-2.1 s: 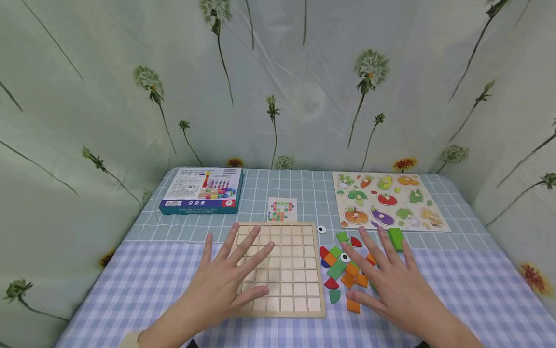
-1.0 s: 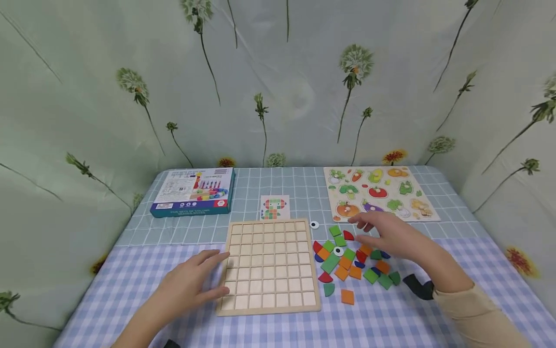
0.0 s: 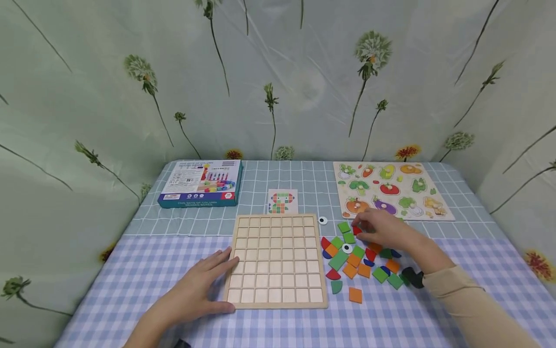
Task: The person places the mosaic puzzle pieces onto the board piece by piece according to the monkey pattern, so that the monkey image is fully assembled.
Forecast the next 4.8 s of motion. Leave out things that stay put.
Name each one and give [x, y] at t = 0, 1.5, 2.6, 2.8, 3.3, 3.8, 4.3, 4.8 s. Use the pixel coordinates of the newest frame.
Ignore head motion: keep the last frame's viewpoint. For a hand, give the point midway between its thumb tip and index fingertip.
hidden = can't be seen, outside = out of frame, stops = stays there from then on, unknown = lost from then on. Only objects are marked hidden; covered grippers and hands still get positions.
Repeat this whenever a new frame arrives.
red quarter-circle tile: [357, 230] [305, 228] [297, 230] stops
right hand: [352, 236] [301, 232] [293, 234] [293, 235] [293, 234] [292, 234] [303, 226] [335, 224]

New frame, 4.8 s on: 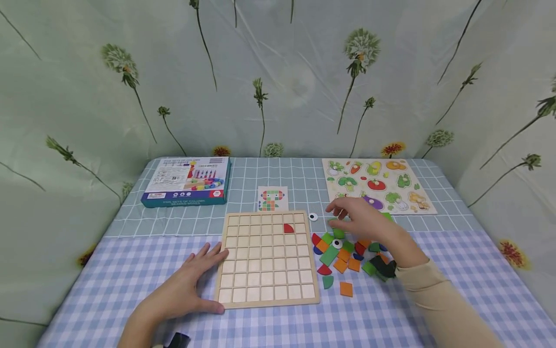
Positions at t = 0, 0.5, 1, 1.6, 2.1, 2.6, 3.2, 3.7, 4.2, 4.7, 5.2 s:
green square tile: [339, 233] [339, 233] [339, 233] [339, 233] [339, 233] [322, 227] [285, 225] [278, 227] stops
right hand: [326, 221] [339, 231] [338, 236] [336, 239] [336, 240] [320, 232] [283, 230] [275, 231] stops

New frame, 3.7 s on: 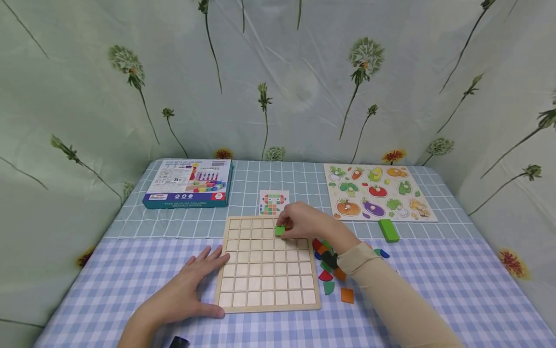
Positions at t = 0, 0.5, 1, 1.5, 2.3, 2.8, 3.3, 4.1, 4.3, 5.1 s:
right hand: [277, 234] [276, 236] [276, 237] [276, 237] [293, 229] [322, 224] [332, 227] stops

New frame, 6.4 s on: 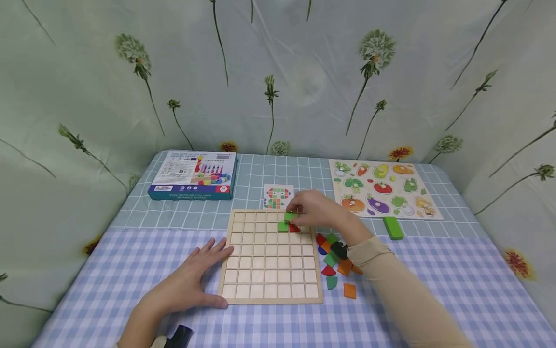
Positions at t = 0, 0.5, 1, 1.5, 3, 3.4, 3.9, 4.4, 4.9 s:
green square tile: [290, 217] [277, 223] [273, 227] stops
right hand: [286, 220] [274, 225] [269, 229] [269, 230] [272, 229] [295, 223] [321, 232] [327, 239] [327, 239]

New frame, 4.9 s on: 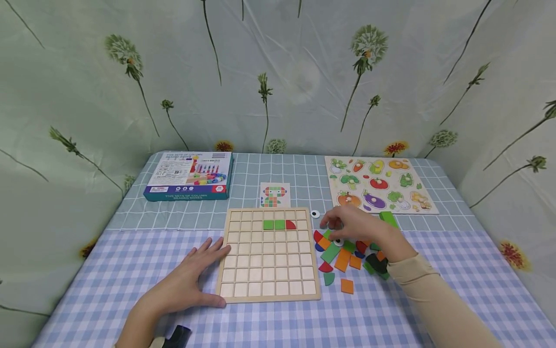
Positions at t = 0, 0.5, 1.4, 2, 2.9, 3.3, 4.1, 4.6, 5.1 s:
green square tile: [328, 235] [329, 235] [327, 231] [327, 228] [313, 221] [282, 219] [258, 226] stops
right hand: [323, 236] [324, 238] [322, 236] [324, 232] [311, 225] [280, 223] [255, 227] stops

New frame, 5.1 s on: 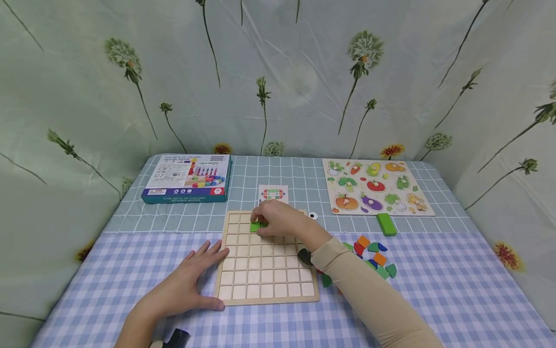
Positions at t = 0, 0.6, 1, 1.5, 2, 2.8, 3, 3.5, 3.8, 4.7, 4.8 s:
right hand: [251, 230] [253, 231] [264, 226] [298, 229] [313, 238] [313, 240] [313, 240] [314, 240] [315, 242] [317, 237] [317, 237]

